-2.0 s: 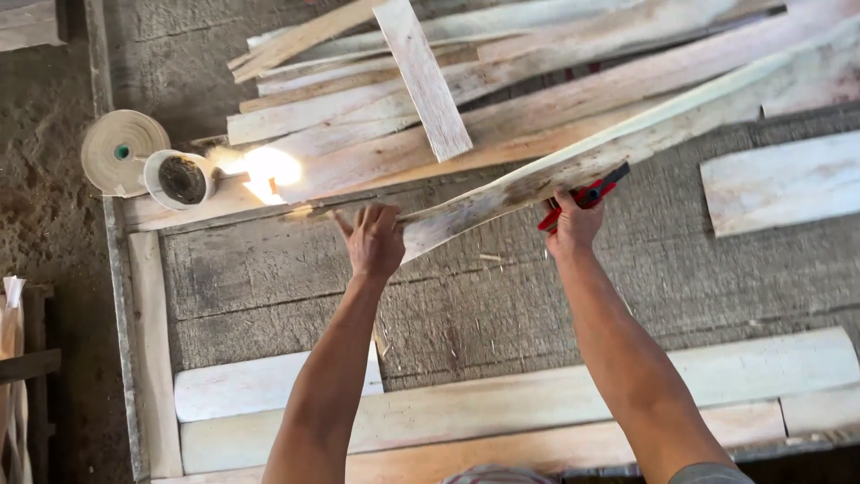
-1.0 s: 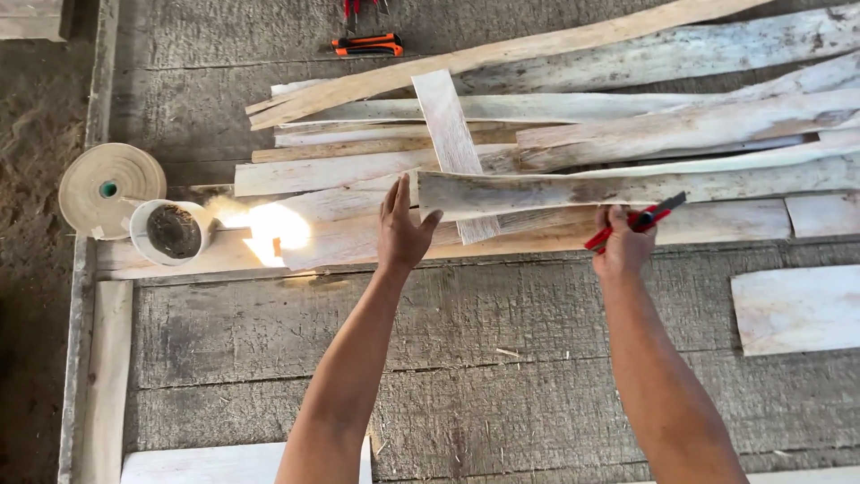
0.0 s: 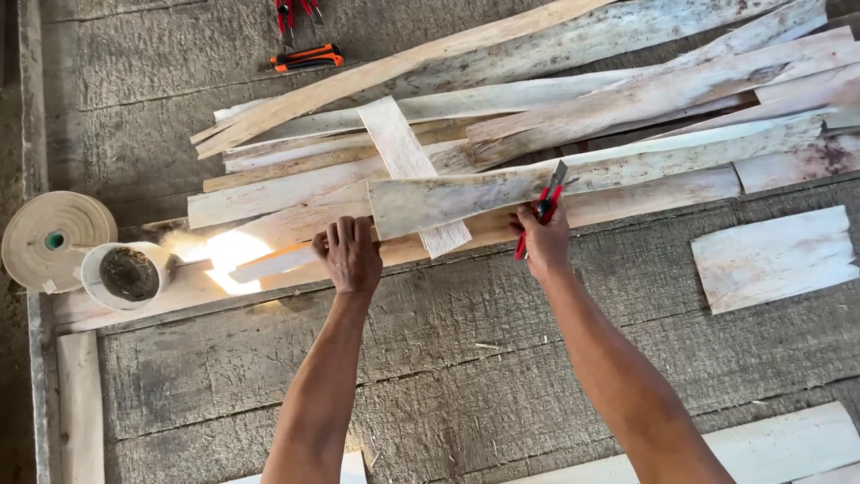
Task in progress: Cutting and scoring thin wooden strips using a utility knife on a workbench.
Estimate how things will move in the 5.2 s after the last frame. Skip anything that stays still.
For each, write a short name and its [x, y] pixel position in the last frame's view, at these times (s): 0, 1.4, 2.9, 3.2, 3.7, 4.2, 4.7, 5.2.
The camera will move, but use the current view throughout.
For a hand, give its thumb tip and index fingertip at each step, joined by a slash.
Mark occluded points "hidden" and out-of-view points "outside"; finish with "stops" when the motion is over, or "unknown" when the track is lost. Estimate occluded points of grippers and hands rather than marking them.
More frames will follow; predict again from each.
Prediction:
red utility knife: [542, 208] [528, 160] [580, 314] [600, 343] [630, 256] [653, 240] [642, 228] [695, 219]
long pale greenish wood strip: [598, 172] [648, 247] stops
short white wood strip: [411, 168] [411, 168] [385, 279] [382, 404] [435, 462] [479, 276] stops
tan wood strip with dark stains: [665, 91] [640, 94] [723, 186] [727, 193] [722, 194] [722, 182] [714, 167] [782, 156]
long white wood strip: [497, 149] [476, 154] [598, 271] [568, 278] [555, 271] stops
long pinkish wood strip: [289, 259] [555, 205] stops
left hand: [378, 243]/[364, 231] [381, 222]/[367, 175] [368, 291]/[378, 294] [396, 318]/[409, 301] [463, 388]/[477, 368] [491, 313]/[491, 322] [482, 288]/[469, 280] [474, 291]/[466, 291]
right hand: [517, 205]/[533, 202] [503, 149]/[515, 153] [568, 298]/[576, 302] [609, 319]/[597, 327] [611, 242]/[625, 247] [622, 230]/[641, 240] [610, 224]/[624, 229] [675, 202]/[694, 206]

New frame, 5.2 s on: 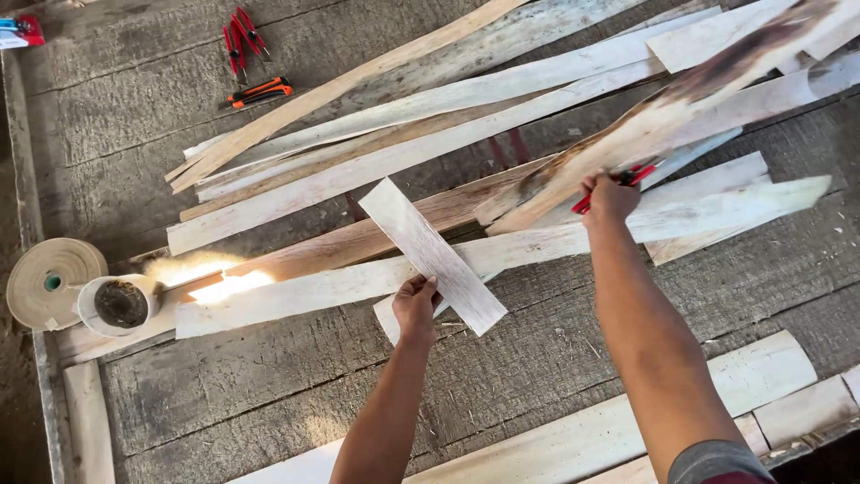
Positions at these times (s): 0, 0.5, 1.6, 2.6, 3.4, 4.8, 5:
red utility knife: [621, 183] [594, 228] [428, 391] [420, 391] [373, 432] [375, 419] [373, 419]
short white wood strip: [433, 255] [434, 248] [435, 292] stops
tan wood strip with dark stains: [672, 114] [633, 182] [369, 380] [303, 454] [273, 471] stops
left hand: [432, 277]/[427, 278] [421, 272]/[412, 268] [376, 461]/[412, 458] [331, 446]/[344, 436] [252, 469]/[247, 418] [253, 483]/[240, 439] [250, 483]/[238, 440]
right hand: [600, 171]/[618, 172] [564, 223]/[581, 225] [387, 394]/[412, 390] [427, 401]/[416, 396] [390, 448]/[368, 412] [392, 435]/[368, 405] [390, 435]/[366, 406]

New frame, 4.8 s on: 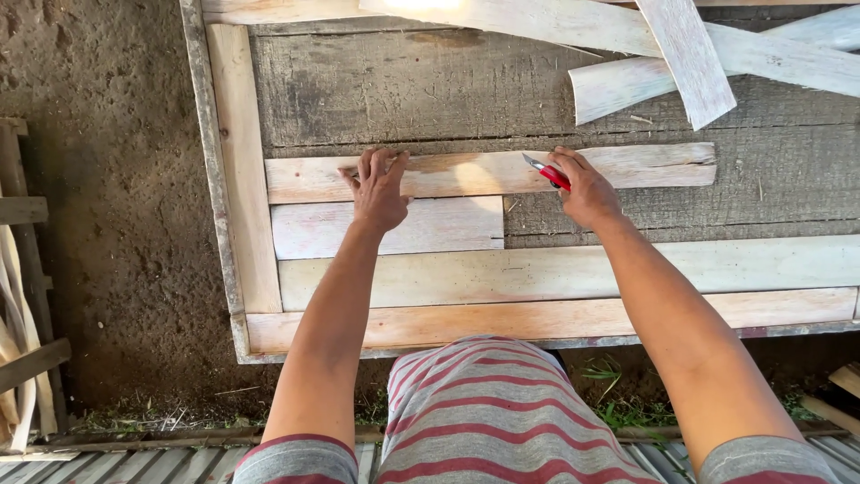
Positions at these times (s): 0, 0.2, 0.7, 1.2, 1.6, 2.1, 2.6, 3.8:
red utility knife: [551, 175] [549, 174] [548, 174] [548, 176] [547, 177] [545, 179] [571, 177] [557, 178]
left hand: [410, 201]/[406, 155] [408, 200]/[404, 155] [410, 200]/[406, 156] [409, 200]/[406, 156] [411, 200]/[406, 157] [412, 199]/[407, 157] [482, 214]/[492, 179] [504, 191]/[518, 165]
right hand: [562, 195]/[549, 159] [560, 194]/[548, 159] [561, 194]/[547, 157] [562, 197]/[547, 159] [562, 202]/[549, 159] [561, 206]/[547, 160] [566, 193]/[569, 155] [543, 191]/[554, 188]

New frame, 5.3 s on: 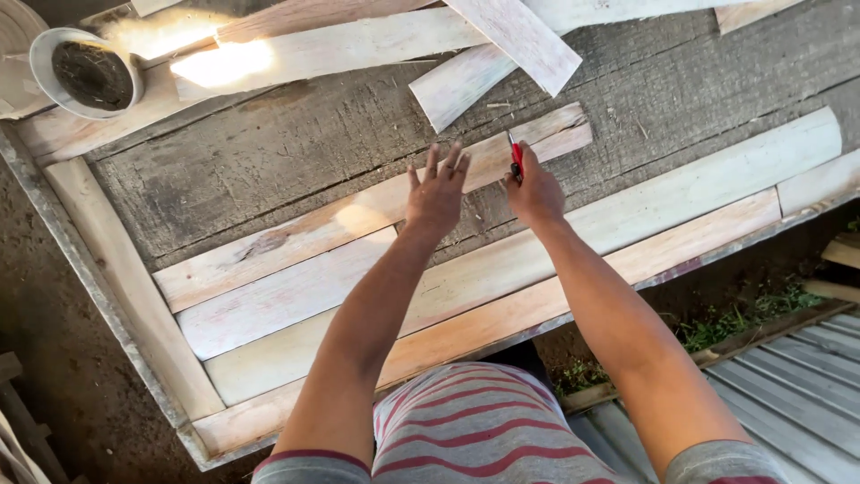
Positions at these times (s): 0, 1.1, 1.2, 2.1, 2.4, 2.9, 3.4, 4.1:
red utility knife: [516, 157] [568, 120] [567, 120] [581, 118] [599, 103] [518, 141] [513, 136] [516, 134]
tan wood strip with dark stains: [379, 206] [397, 199] [397, 199] [390, 203] [390, 203] [389, 201] [376, 207] [379, 207]
left hand: [459, 198]/[465, 156] [472, 196]/[494, 162] [473, 197]/[495, 161] [476, 198]/[495, 162] [474, 199]/[494, 162] [453, 196]/[457, 157] [424, 191]/[415, 176] [420, 181]/[416, 167]
right hand: [509, 175]/[522, 148] [564, 133]/[571, 119] [566, 136]/[572, 122] [569, 136]/[584, 125] [579, 123]/[593, 118] [520, 154]/[519, 128] stops

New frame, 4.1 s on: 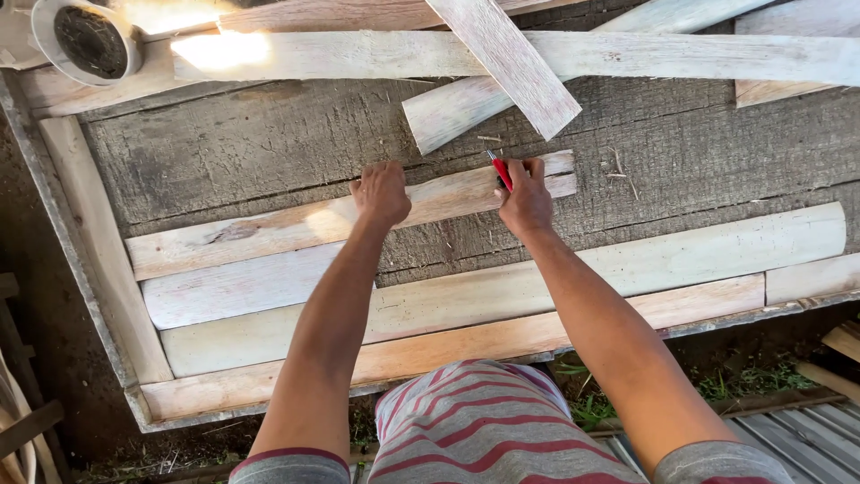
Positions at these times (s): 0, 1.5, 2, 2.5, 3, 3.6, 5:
red utility knife: [501, 172] [536, 190] [573, 179] [563, 194] [551, 187] stops
left hand: [400, 198]/[400, 183] [489, 207]/[502, 170] [497, 214]/[500, 175] [521, 210]/[533, 169] stops
right hand: [497, 191]/[504, 165] [526, 203]/[536, 191] [552, 193]/[577, 166] [548, 207]/[558, 195] [541, 202]/[553, 191] [538, 197]/[550, 193] [544, 201]/[553, 198]

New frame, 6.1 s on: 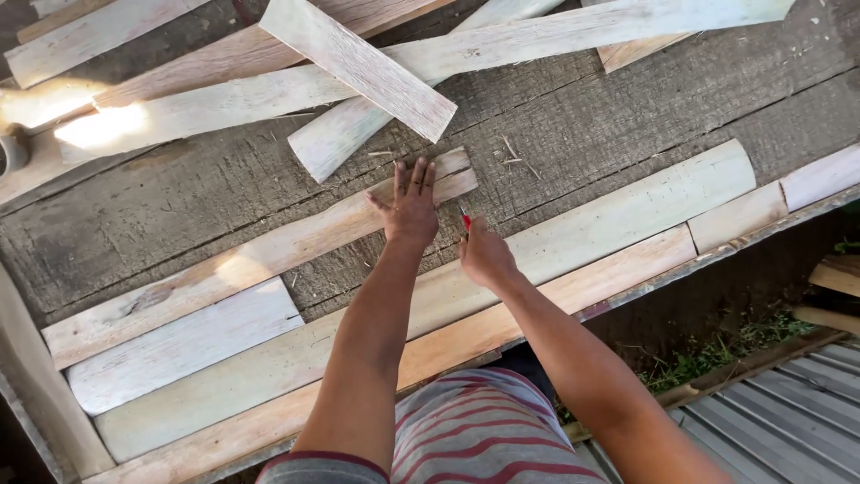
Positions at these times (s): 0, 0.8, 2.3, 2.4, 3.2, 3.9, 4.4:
red utility knife: [466, 223] [452, 175] [454, 177] [453, 177] [459, 193] [472, 204] [454, 176]
right hand: [455, 246]/[472, 234] [446, 192]/[459, 187] [447, 193]/[458, 188] [446, 192]/[458, 187] [451, 215]/[467, 207] [461, 220]/[475, 221] [449, 190]/[461, 185]

